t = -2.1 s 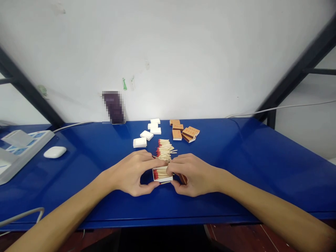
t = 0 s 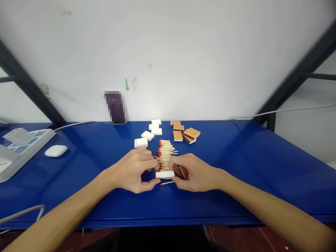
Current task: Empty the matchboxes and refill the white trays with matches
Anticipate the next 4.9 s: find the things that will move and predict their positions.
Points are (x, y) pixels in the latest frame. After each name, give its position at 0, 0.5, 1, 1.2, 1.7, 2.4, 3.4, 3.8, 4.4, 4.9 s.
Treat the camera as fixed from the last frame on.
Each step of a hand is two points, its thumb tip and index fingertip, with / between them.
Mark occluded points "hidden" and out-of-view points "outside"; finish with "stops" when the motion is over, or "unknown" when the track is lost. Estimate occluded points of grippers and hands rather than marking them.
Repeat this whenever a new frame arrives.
left hand: (159, 179)/(156, 174) (158, 177)/(155, 174) (158, 173)/(155, 171) (158, 172)/(155, 170) (159, 168)/(155, 165) (157, 165)/(155, 162) (157, 163)/(153, 165) (158, 164)/(156, 165) (157, 163)/(154, 165) (157, 162)/(154, 164)
right hand: (177, 180)/(176, 176) (176, 179)/(175, 175) (174, 175)/(174, 171) (173, 174)/(174, 170) (171, 168)/(173, 166) (169, 162)/(170, 165) stops

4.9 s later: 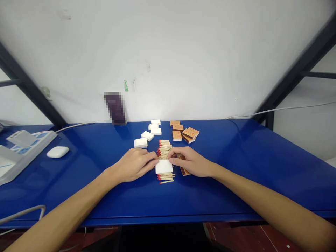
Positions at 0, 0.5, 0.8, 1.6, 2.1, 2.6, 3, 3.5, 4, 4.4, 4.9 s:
white matchbox tray: (164, 167) (165, 160) (162, 158) (136, 166) stops
brown matchbox sleeve: (184, 167) (186, 165) (184, 166) (182, 151) (186, 150) stops
bunch of red-tipped matches: (166, 177) (166, 177) (166, 177) (166, 177) (166, 177) (163, 177) (162, 173) (161, 169) stops
left hand: (157, 161)/(154, 163) (157, 159)/(155, 155) (157, 159)/(158, 155) (130, 172)/(134, 164) (138, 134)/(138, 138) (138, 138)/(142, 137) (137, 137)/(141, 136) (134, 136)/(138, 135) (132, 137)/(136, 135) (134, 140)/(138, 139) (136, 144)/(136, 150)
right hand: (168, 159)/(170, 165) (170, 151)/(172, 159) (169, 151)/(169, 153) (181, 141)/(178, 143) (185, 148)/(181, 151) (166, 184)/(157, 165) (162, 180)/(155, 161) (161, 173)/(156, 157) (175, 153)/(169, 143) (178, 153)/(177, 152) (182, 153)/(177, 152)

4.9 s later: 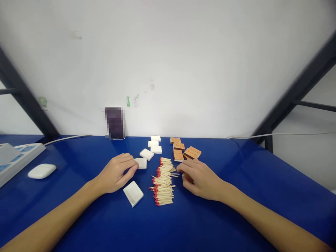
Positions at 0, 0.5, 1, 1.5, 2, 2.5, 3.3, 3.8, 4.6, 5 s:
white matchbox tray: (133, 193) (135, 194) (135, 195) (136, 199) (138, 201) (141, 208) stops
bunch of red-tipped matches: (164, 200) (164, 200) (162, 200) (164, 205) (165, 211) (166, 218) (168, 222) stops
left hand: (135, 165)/(135, 172) (139, 188)/(138, 185) (142, 187)/(131, 187) (143, 187)/(136, 189) (144, 189)/(131, 192) (146, 186)/(136, 191) (157, 203)/(161, 206) (154, 211)/(164, 210) (155, 218)/(165, 216) (156, 214)/(165, 214)
right hand: (185, 177)/(180, 176) (180, 193)/(176, 196) (170, 203)/(167, 207) (172, 207)/(172, 213) (174, 211)/(172, 218) (176, 220)/(178, 225) (178, 223)/(180, 229) (175, 223)/(169, 221) (176, 223)/(174, 225) (176, 223)/(178, 226)

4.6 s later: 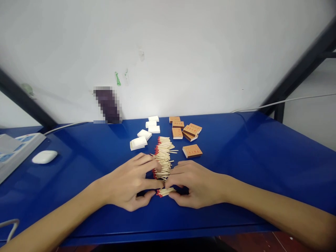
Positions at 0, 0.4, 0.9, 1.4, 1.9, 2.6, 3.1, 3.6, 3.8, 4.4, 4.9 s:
bunch of red-tipped matches: (165, 192) (166, 192) (166, 193) (167, 193) (167, 194) (167, 201) stops
left hand: (153, 191)/(163, 188) (153, 188)/(163, 186) (155, 190)/(160, 184) (158, 193)/(161, 183) (152, 180)/(158, 174) (151, 180)/(156, 180) (152, 182)/(155, 182) (152, 181)/(156, 181) (151, 182)/(154, 181) (151, 182)/(156, 181) (152, 183)/(158, 182)
right hand: (173, 193)/(172, 195) (174, 193)/(175, 196) (174, 193)/(173, 196) (172, 194)/(175, 197) (174, 196)/(178, 197) (170, 185)/(168, 186) (171, 180)/(168, 185) (171, 180)/(164, 182) (170, 179)/(164, 181) (171, 179)/(170, 186) (171, 181)/(170, 186)

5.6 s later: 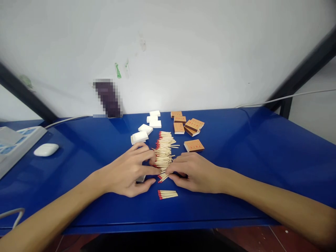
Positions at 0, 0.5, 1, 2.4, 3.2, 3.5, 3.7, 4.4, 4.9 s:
left hand: (154, 178)/(162, 176) (154, 179)/(162, 176) (156, 183)/(160, 176) (159, 183)/(159, 179) (156, 177)/(158, 178) (155, 174)/(157, 175) (154, 172)/(157, 174) (152, 177)/(158, 173) (145, 173)/(149, 163)
right hand: (172, 174)/(170, 180) (173, 177)/(174, 182) (173, 177)/(172, 182) (179, 173)/(177, 178) (174, 183)/(174, 185) (174, 184)/(170, 186) (176, 190)/(173, 191) (173, 174)/(166, 176) (171, 194)/(172, 187)

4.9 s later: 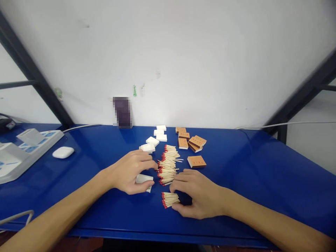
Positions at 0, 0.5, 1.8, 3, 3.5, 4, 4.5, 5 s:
white matchbox tray: (145, 183) (144, 182) (158, 199) (161, 199) (163, 198) (169, 199) (172, 201) (169, 199)
bunch of red-tipped matches: (170, 200) (169, 193) (174, 188) (177, 187) (175, 191) (174, 193) (170, 199) (167, 198)
left hand: (152, 181)/(156, 173) (152, 180)/(150, 177) (163, 214)/(159, 196) (167, 212)/(168, 185) (167, 216)/(175, 188) (179, 218)/(167, 193) (182, 215)/(168, 196) (172, 209)/(170, 189)
right hand: (174, 206)/(176, 199) (176, 194)/(180, 196) (180, 189)/(182, 191) (182, 190)/(185, 189) (180, 194)/(181, 193) (181, 196)/(182, 197) (177, 200)/(181, 202) (183, 189)/(185, 190)

